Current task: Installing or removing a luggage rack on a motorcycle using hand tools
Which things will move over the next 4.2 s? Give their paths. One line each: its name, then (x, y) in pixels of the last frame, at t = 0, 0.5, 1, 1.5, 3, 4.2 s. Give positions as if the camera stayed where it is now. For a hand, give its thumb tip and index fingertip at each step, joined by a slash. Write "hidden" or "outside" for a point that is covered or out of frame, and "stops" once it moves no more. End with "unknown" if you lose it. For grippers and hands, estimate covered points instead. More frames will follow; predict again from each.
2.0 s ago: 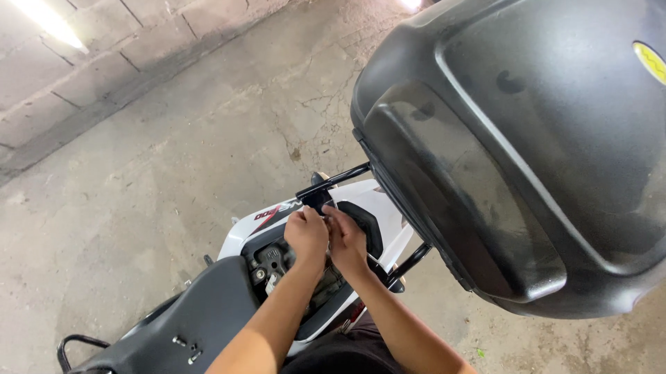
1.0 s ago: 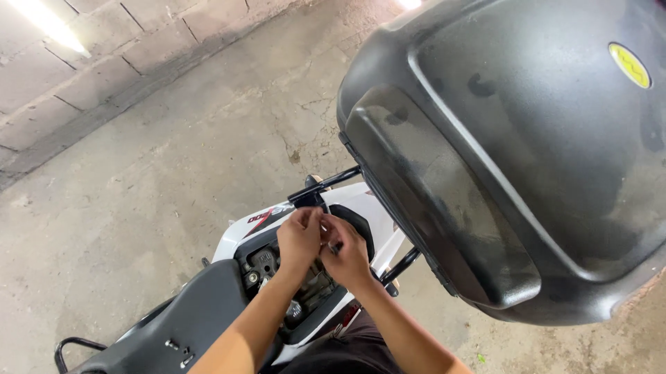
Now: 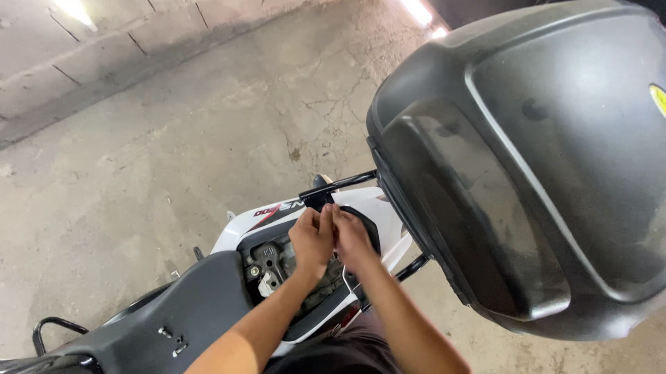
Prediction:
left hand: (330, 213)/(322, 233) (324, 216)/(321, 212) (330, 217)/(326, 223) (338, 219)/(339, 219) (332, 219)/(331, 218) (331, 223)/(331, 223)
right hand: (335, 208)/(328, 226) (328, 210)/(327, 227) (338, 246)/(334, 259) (335, 229)/(336, 219) stops

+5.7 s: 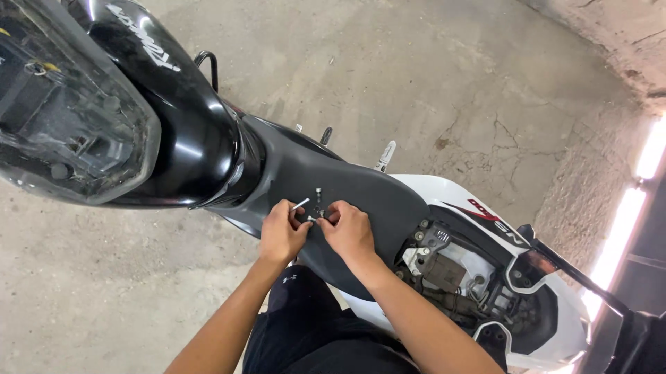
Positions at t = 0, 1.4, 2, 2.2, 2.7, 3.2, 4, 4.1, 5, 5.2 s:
silver Allen key: (300, 205) (298, 207) (304, 200) (304, 199) (302, 194) (374, 221) (496, 306) (490, 299) hidden hidden
small silver bolt: (313, 218) (313, 218) (312, 207) (312, 207) (314, 207) (382, 236) (505, 288) (508, 280) hidden hidden
left hand: (308, 226)/(297, 217) (306, 227)/(300, 216) (310, 218)/(304, 206) (310, 219)/(302, 207) (312, 217)/(296, 210) (367, 229)/(351, 228) (506, 290)/(505, 289) (512, 284)/(508, 284) (548, 301)/(528, 293) (541, 296)/(528, 294)
right hand: (321, 222)/(328, 212) (390, 282)/(391, 276) (390, 283)/(389, 277) (391, 283)/(391, 279) (399, 280)/(397, 277) (441, 303)/(438, 279) (498, 320)/(491, 307) (493, 336)/(492, 322) outside outside

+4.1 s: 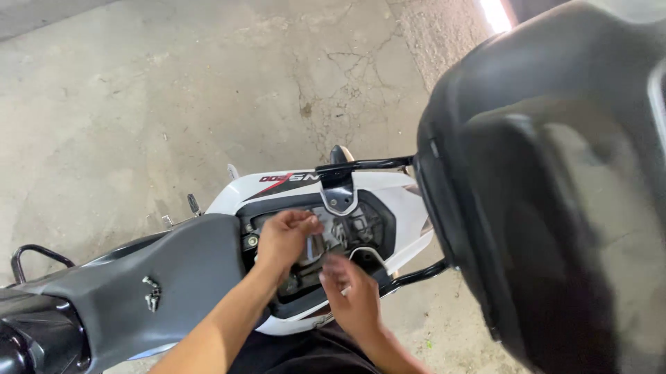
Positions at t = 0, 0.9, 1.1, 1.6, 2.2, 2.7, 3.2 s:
silver Allen key: (310, 246) hidden hidden hidden hidden (330, 239) (334, 228)
small silver bolt: (315, 217) hidden hidden hidden hidden (334, 207) (335, 204)
left hand: (316, 218)/(317, 220) (343, 208)/(331, 214) (340, 208)/(329, 216) (339, 211)/(334, 213) (334, 210)/(318, 198) (338, 206)/(320, 207) (338, 220)/(326, 220)
right hand: (324, 276)/(325, 262) (385, 293)/(378, 289) (384, 294)/(377, 291) (380, 293)/(374, 289) (381, 301)/(378, 298) stops

